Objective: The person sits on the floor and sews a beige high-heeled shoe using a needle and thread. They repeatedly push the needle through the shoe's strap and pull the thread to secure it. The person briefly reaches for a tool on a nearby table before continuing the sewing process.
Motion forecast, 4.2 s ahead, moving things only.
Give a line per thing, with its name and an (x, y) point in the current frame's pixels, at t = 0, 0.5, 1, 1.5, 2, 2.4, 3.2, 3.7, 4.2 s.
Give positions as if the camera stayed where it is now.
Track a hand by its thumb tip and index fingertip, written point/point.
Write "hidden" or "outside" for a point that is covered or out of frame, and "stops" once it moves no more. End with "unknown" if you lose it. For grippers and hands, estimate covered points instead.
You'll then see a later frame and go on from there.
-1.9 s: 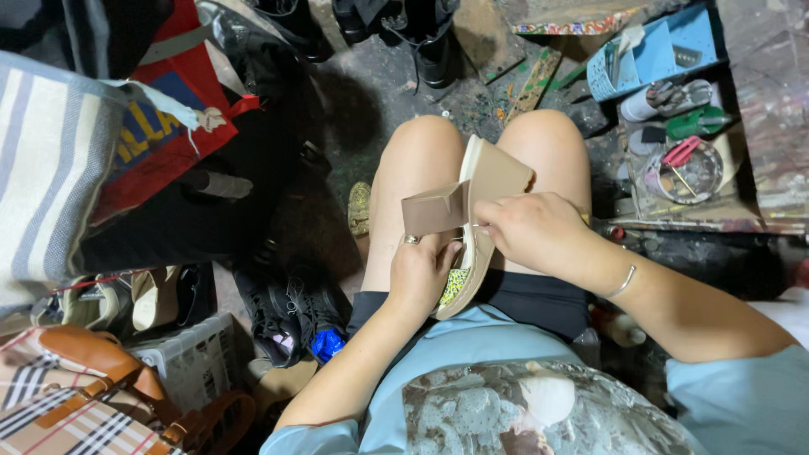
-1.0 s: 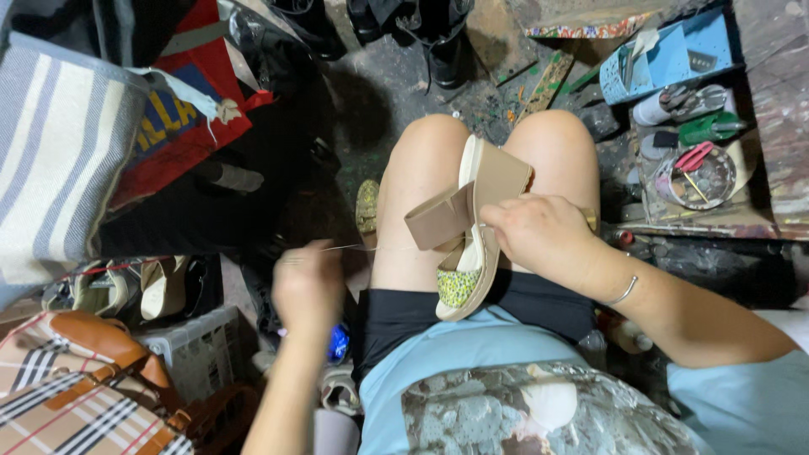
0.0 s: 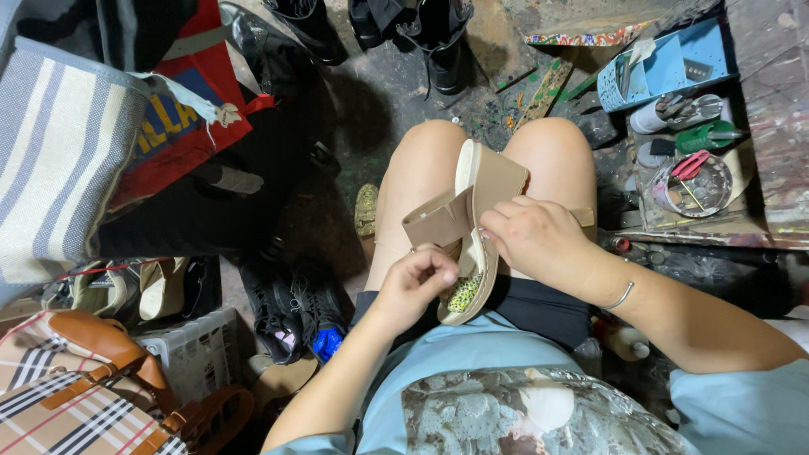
wooden-handled sewing awl: (579, 219) (577, 216) (580, 223) (583, 214) (599, 199) (653, 210) (612, 228) (594, 240) (578, 251)
thin beige thread: (453, 250) (464, 231) (462, 240) (465, 236) (469, 229) (497, 209) (493, 222) stops
left hand: (454, 271)/(455, 274) (453, 236)/(453, 230) (456, 243)/(455, 234) (462, 244)/(460, 232) (459, 238)/(456, 230) (459, 234)/(454, 233) (456, 239)/(451, 235) (457, 238)/(452, 237) (465, 240)/(461, 237)
right hand: (489, 238)/(496, 231) (502, 237)/(496, 233) (506, 236)/(500, 231) (500, 236)/(499, 231) (513, 225)/(506, 221) (545, 211)/(531, 203) (508, 221)/(503, 210) (510, 219)/(514, 216) (514, 205)/(510, 213)

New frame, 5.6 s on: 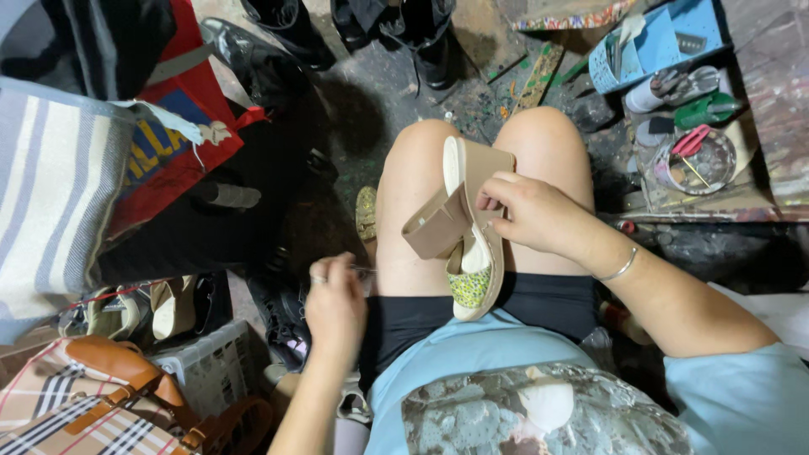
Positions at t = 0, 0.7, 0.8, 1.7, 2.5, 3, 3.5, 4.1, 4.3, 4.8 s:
wooden-handled sewing awl: hidden hidden hidden (568, 178) (575, 207) (572, 206) (563, 197) (560, 189) (564, 186) (575, 188)
thin beige thread: (398, 263) (479, 223) (479, 222) hidden hidden (438, 239) (432, 243) (425, 248) (447, 239) (445, 250)
left hand: (352, 277)/(353, 264) (484, 266)/(462, 229) (485, 265)/(463, 230) (481, 267)/(463, 229) (458, 250)/(445, 236) (430, 257)/(425, 255) (436, 255)/(429, 253) (382, 265)/(388, 251) (436, 248)/(437, 236) (425, 265)/(424, 268)
right hand: (495, 219)/(485, 206) (531, 216)/(481, 206) (536, 214)/(482, 212) (502, 222)/(494, 220) (496, 232)/(483, 225) (490, 220)/(480, 217) (485, 227)/(482, 224) (489, 219)/(486, 215) (494, 221)/(488, 217) (483, 224)/(489, 216)

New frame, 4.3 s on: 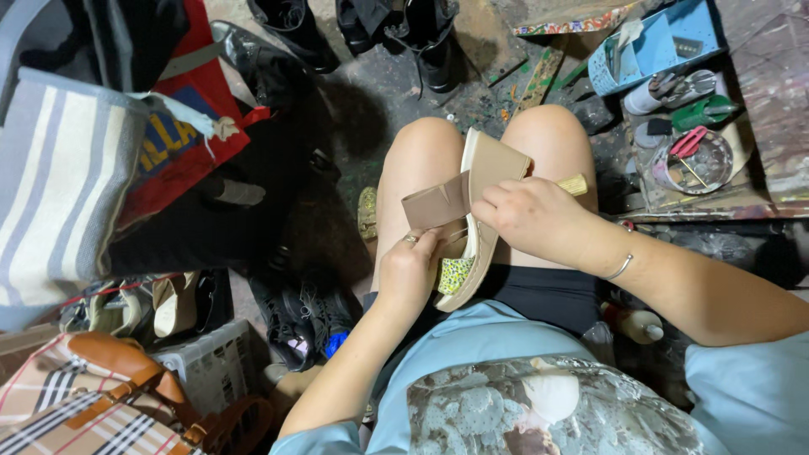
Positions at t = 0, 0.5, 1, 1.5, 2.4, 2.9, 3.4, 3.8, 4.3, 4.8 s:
wooden-handled sewing awl: (569, 186) (579, 188) (580, 183) (568, 203) (580, 206) (589, 195) (662, 189) (629, 214) (600, 207) (603, 203)
thin beige thread: (453, 236) (451, 246) (454, 235) hidden hidden hidden (497, 210) (499, 223) (485, 223) (485, 223)
left hand: (441, 245)/(442, 234) (431, 261)/(430, 264) (442, 234)/(446, 225) (458, 228)/(454, 223) (467, 238)/(471, 227) (466, 235)/(469, 226) (482, 245)/(467, 225) (449, 236)/(459, 223) (446, 235)/(456, 225) (485, 252)/(459, 227)
right hand: (499, 219)/(493, 215) (488, 222)/(494, 214) (482, 220)/(491, 209) (490, 225)/(486, 217) (497, 232)/(496, 226) (503, 227)/(500, 221) (546, 200)/(536, 198) (512, 268)/(502, 201) (493, 234)/(499, 222) (496, 216)/(499, 220)

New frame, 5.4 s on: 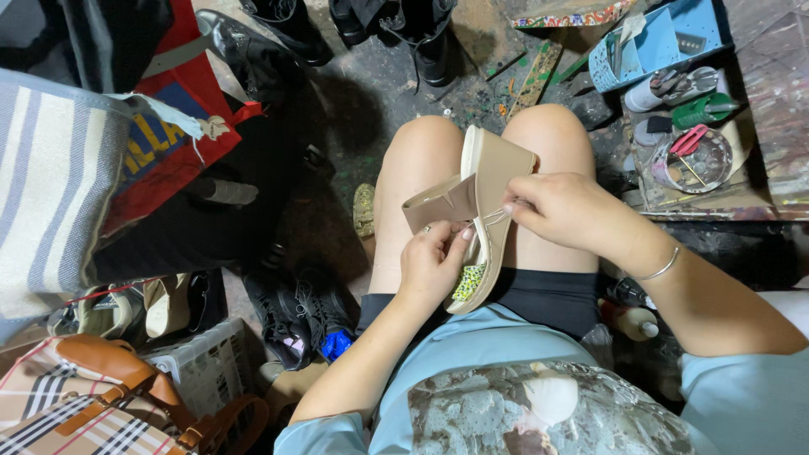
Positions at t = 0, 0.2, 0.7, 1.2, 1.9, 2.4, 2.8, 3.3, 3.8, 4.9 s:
beige wedge sandal: (477, 209) (475, 208) (497, 191) (492, 194) (475, 199) (474, 196) (483, 198) (487, 185) (490, 194) (465, 194)
wooden-handled sewing awl: (612, 200) (613, 199) (581, 222) (579, 226) hidden hidden (580, 204) hidden hidden hidden
thin beige thread: (494, 217) (482, 221) (481, 211) (506, 222) (489, 203) (446, 238) (505, 198) (508, 189) (509, 202) (481, 206)
left hand: (471, 234)/(460, 236) (465, 230)/(461, 233) (476, 230)/(470, 224) (503, 253)/(472, 267) (448, 240)/(445, 248) (414, 246)/(409, 257) (470, 239)/(464, 235) (462, 229)/(455, 241) (463, 220)/(459, 230) (422, 222)/(418, 231)
right hand: (508, 211)/(515, 204) (499, 221)/(511, 213) (526, 185)/(518, 204) (542, 177)/(521, 201) (512, 213)/(508, 213) (485, 201)/(494, 208) (519, 176)/(521, 186) (534, 184)/(535, 183) (525, 203)/(521, 196) (495, 218)/(504, 202)

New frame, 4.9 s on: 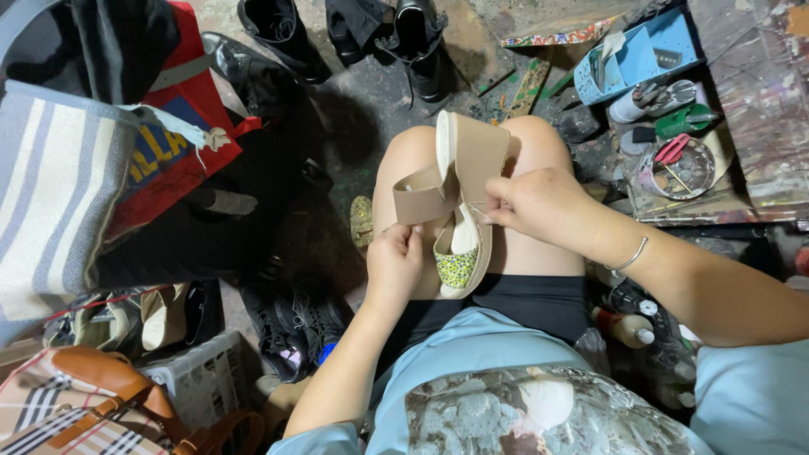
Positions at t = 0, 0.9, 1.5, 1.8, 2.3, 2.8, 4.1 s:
beige wedge sandal: (460, 198) (469, 195) (468, 194) (464, 197) (464, 199) (465, 199) (463, 215)
thin beige thread: (475, 210) (504, 186) (490, 187) (385, 236) (382, 233) (388, 227) (487, 217)
left hand: (419, 225)/(415, 235) (418, 225)/(418, 232) (383, 218)/(390, 223) (327, 216)/(339, 228) (328, 209)/(338, 221) (329, 205)/(339, 214) (473, 279)/(460, 224)
right hand: (488, 221)/(497, 205) (566, 104)/(574, 102) (497, 181)/(505, 173) (480, 186)/(490, 177) (482, 200)/(485, 195) (488, 198)/(491, 194) (532, 233)/(512, 205)

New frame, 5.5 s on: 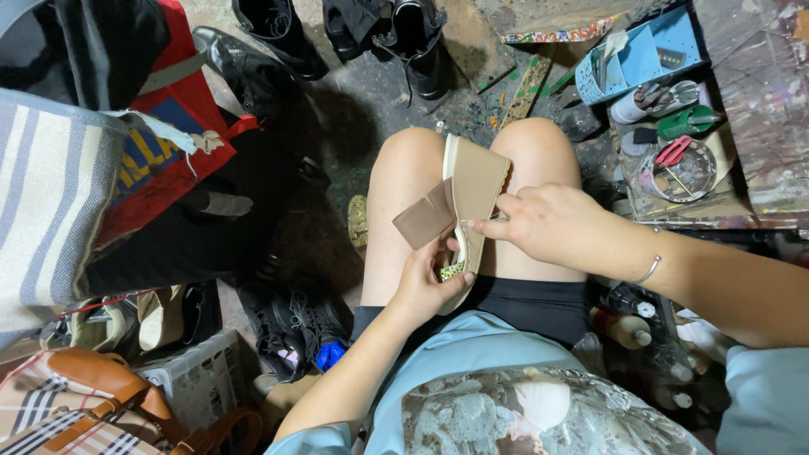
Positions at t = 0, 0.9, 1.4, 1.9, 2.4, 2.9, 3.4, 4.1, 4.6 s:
wooden-handled sewing awl: hidden (575, 216) (573, 211) (568, 210) (567, 222) (581, 219) (582, 212) (632, 238) (599, 236)
thin beige thread: hidden hidden (473, 227) (451, 233) (455, 234) (458, 236) (459, 237) (490, 226) (484, 231)
left hand: (469, 280)/(457, 219) (448, 243)/(446, 238) (430, 258)/(432, 259) (441, 240)/(443, 237) (458, 240)/(450, 235) (451, 245)/(449, 240) (455, 244)/(453, 237) (452, 244)/(451, 236) (447, 253)/(451, 241)
right hand: (513, 229)/(474, 227) (481, 229)/(478, 224) (479, 231)/(484, 225) (482, 232)/(483, 225) (488, 234)/(485, 229) (499, 238)/(494, 234) (497, 237)/(493, 233) (516, 252)/(525, 230) (497, 248)/(499, 236)

